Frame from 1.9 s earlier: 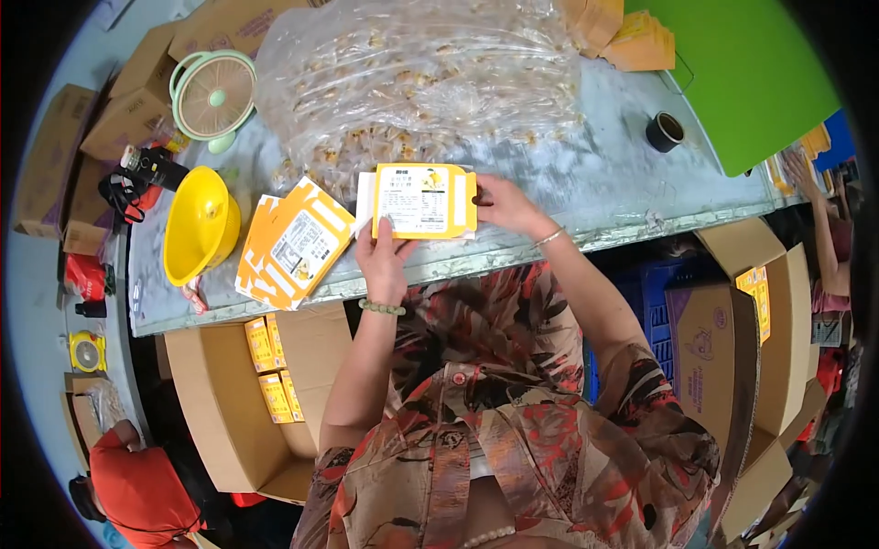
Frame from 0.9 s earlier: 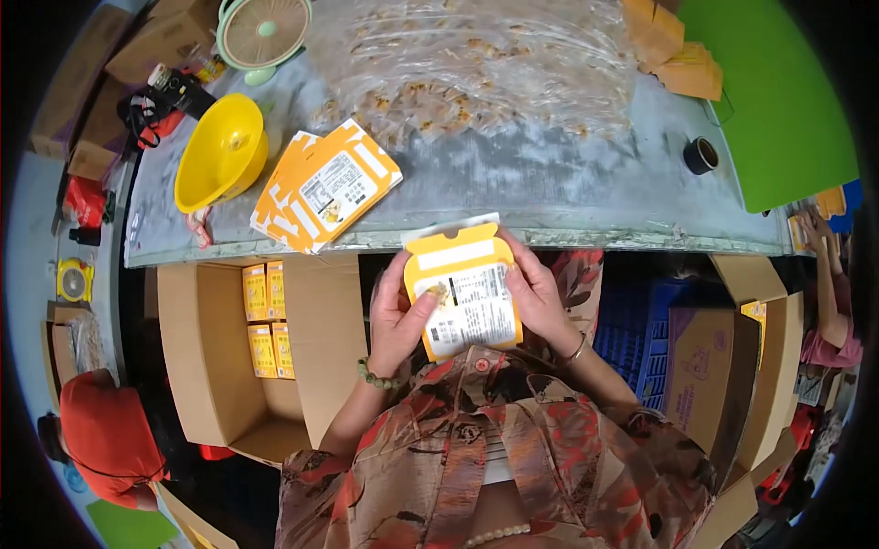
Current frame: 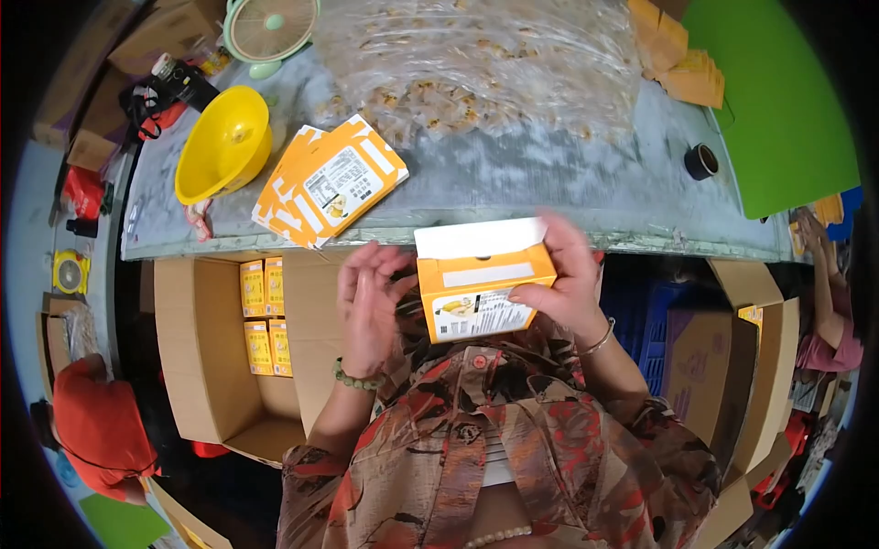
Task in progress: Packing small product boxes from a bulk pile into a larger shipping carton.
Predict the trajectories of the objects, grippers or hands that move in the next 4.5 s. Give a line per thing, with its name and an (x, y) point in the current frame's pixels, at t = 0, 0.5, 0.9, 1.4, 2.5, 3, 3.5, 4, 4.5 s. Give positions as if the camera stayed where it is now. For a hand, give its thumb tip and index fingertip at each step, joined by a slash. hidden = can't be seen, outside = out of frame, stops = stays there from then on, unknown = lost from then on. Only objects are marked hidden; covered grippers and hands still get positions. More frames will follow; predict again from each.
yellow product box: (481, 281) (265, 299) (275, 403) (295, 397) (286, 400) stops
yellow product box: (347, 177) (347, 177) (347, 177) (347, 177) (360, 177) (325, 171) (455, 321) (451, 295) (455, 312)
left hand: (371, 285)/(376, 244) (263, 323)/(269, 300) (284, 417)/(283, 416) (307, 417)/(308, 428) (339, 253)/(304, 223) (349, 226)/(316, 195) (440, 340)/(429, 280) (411, 274)/(404, 249) (426, 306)/(431, 291)
right hand: (505, 300)/(520, 227) (354, 295)/(330, 220) (375, 289)/(352, 273) (383, 297)/(366, 281) (378, 143)/(385, 122) (361, 139)/(362, 126) (474, 315)/(458, 308) (488, 267)/(480, 242) (483, 301)/(475, 282)

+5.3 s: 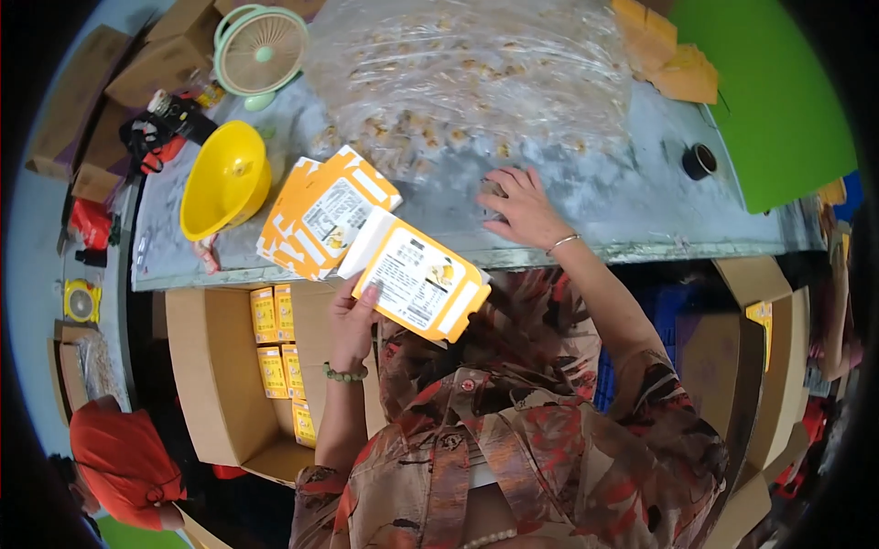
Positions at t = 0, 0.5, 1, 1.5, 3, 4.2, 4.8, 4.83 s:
yellow product box: (418, 279) (403, 252) (415, 258) (410, 254) (484, 196) (381, 229) (377, 237) (378, 237)
bunch of clear-wrapped candies: (494, 194) (519, 202) (516, 203) (541, 196) (555, 211) hidden hidden hidden
bunch of clear-wrapped candies: hidden hidden hidden hidden hidden (502, 159) (488, 205) (488, 205)
left hand: (370, 289)/(371, 270) (358, 265)/(363, 255) (368, 270)/(373, 260) (371, 265)/(377, 255) (453, 199)/(451, 200) (341, 264)/(355, 239) (333, 270)/(346, 248) (334, 270)/(346, 247)
right hand: (492, 227)/(482, 197) (572, 210)/(578, 186) (536, 206)/(536, 190) (493, 219)/(501, 201) (546, 241)/(564, 186) (505, 177)/(514, 155) (484, 180)/(481, 165) (483, 171)/(480, 158)

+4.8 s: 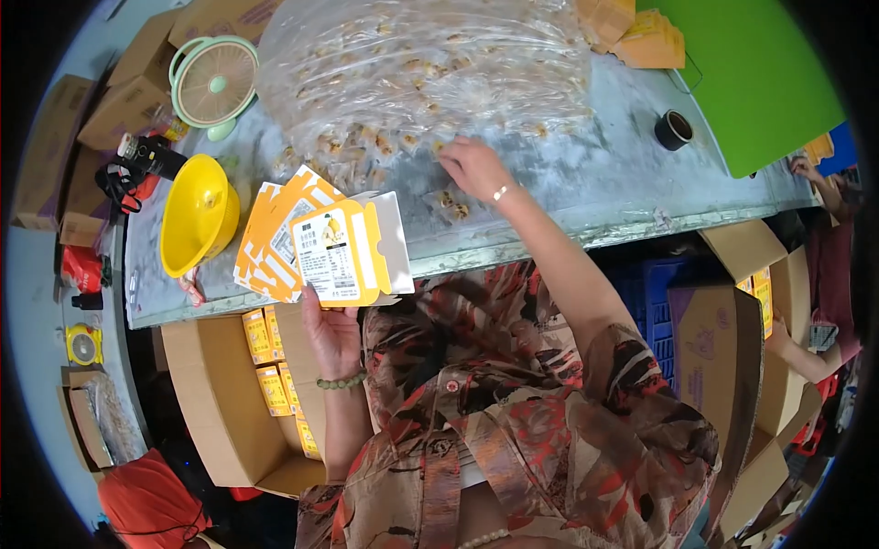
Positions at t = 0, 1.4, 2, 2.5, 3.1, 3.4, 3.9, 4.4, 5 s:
yellow product box: (345, 253) (422, 202) (459, 193) (435, 319) (436, 350) (436, 343) (313, 345) (283, 438) (301, 429)
bunch of clear-wrapped candies: (452, 205) (481, 207) hidden hidden hidden hidden hidden hidden hidden
left hand: (302, 293)/(312, 268) (380, 219)/(383, 216) (373, 258)/(375, 244) (416, 335)/(358, 282) (409, 350)/(409, 327) (386, 357)/(372, 312) (294, 353)/(306, 320) (291, 449)/(289, 452) (309, 437)/(318, 447)
right hand: (442, 171)/(438, 158) (482, 225)/(481, 189) (500, 176)/(495, 174) (486, 294)/(483, 247) (469, 346)/(455, 313) (468, 348)/(455, 289) (369, 365)/(300, 305) (373, 301)/(358, 284) (379, 309)/(369, 291)

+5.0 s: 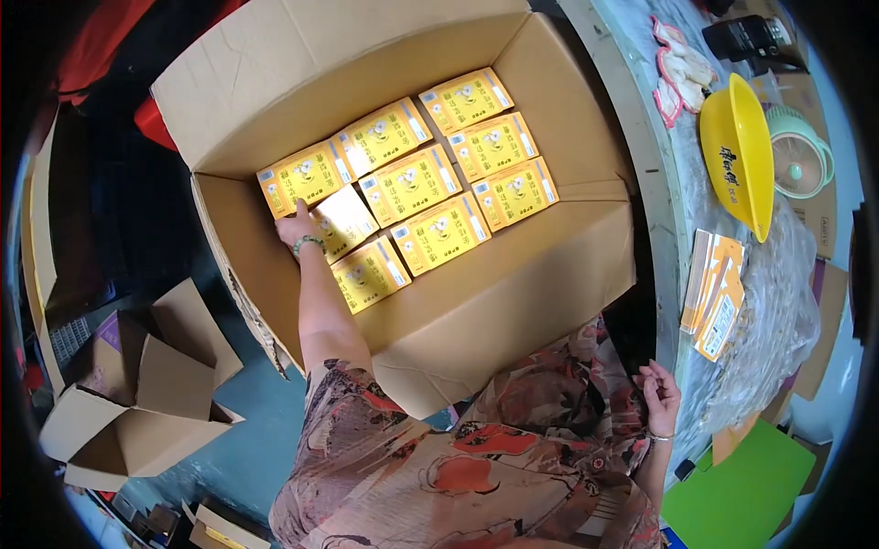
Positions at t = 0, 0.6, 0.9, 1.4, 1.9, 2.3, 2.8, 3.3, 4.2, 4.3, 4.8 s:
yellow product box: (305, 178) (302, 184) (308, 177) (324, 188) stops
yellow product box: (720, 316) (720, 316) (720, 316) (720, 316) (708, 298) (727, 301) (651, 433) (668, 463) (666, 462) (663, 461) (662, 400)
left hand: (301, 201)/(286, 215) (357, 179)/(351, 159) (363, 179)/(354, 165) (677, 278)/(692, 243) (682, 336)/(706, 306) (695, 316)/(725, 295) (668, 412)/(688, 394) (669, 448)/(676, 437) (681, 436)/(684, 428) (667, 442)/(672, 434) (667, 390)/(673, 370)
right hand: (646, 384)/(652, 362) (645, 380)/(648, 361) (647, 383)/(650, 364) (719, 347)/(718, 345) (719, 295)/(723, 292) (745, 297)/(749, 293) (667, 438)/(670, 428) (684, 474)/(684, 467) (669, 463)/(684, 454) (668, 464)/(672, 457) (714, 331)/(723, 321)

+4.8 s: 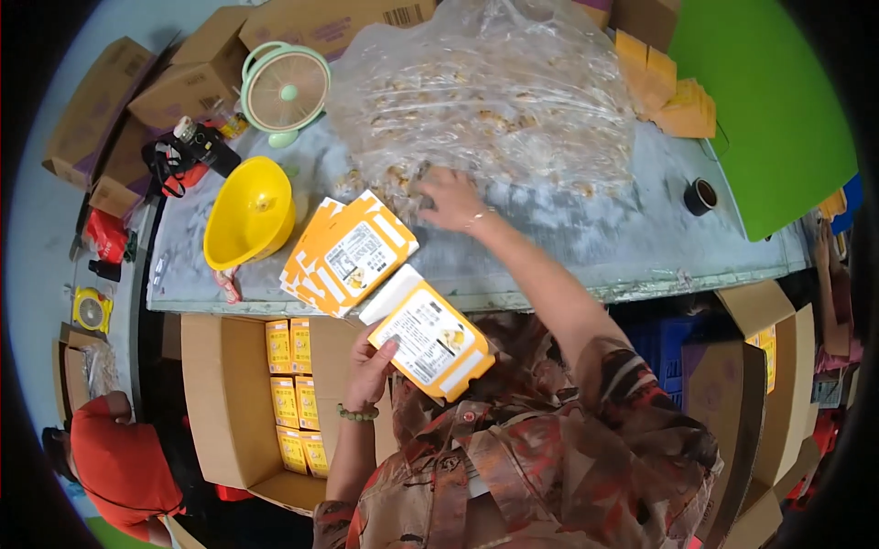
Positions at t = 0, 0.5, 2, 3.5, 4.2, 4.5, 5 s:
yellow product box: (429, 338) (418, 268) (415, 258) (412, 277) (422, 261) (422, 259) (412, 254)
bunch of clear-wrapped candies: (416, 189) (498, 234) (526, 252) hidden hidden hidden hidden
bunch of clear-wrapped candies: hidden hidden hidden (503, 196) (522, 236) (521, 239) (523, 244)
left hand: (399, 344)/(397, 322) (384, 283)/(384, 272) (380, 272)/(376, 262) (376, 303)/(382, 288) (383, 284)/(386, 275) (383, 282)/(384, 274) (378, 274)/(377, 267)
right hand: (427, 214)/(427, 192) (515, 256)/(509, 228) (563, 272)/(566, 219) (491, 232)/(482, 209) (542, 238)/(541, 219) (533, 246)/(527, 226) (560, 258)/(553, 220)

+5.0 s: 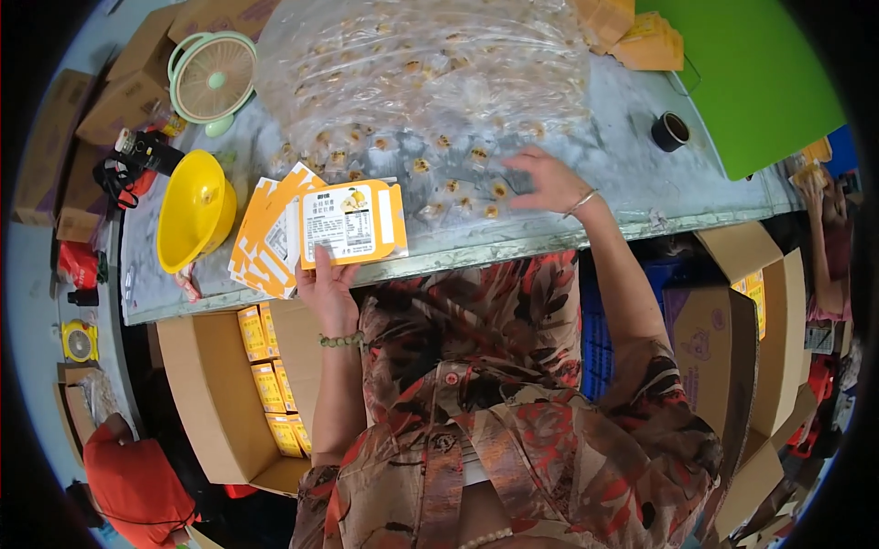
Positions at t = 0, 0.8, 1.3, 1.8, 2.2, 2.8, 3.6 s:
yellow product box: (349, 224) (400, 197) (444, 194) (429, 273) (441, 332) (444, 349) (279, 338)
left hand: (317, 251)/(317, 243) (376, 220)/(372, 213) (375, 266)/(359, 243) (416, 328)/(355, 265) (397, 326)/(395, 304) (421, 353)/(416, 338) (262, 384)/(261, 363)
right hand: (513, 207)/(501, 166) (451, 216)/(447, 181) (475, 189)/(471, 174) (488, 286)/(489, 209) (476, 305)/(460, 284) (472, 347)/(460, 325) (322, 351)/(282, 292)

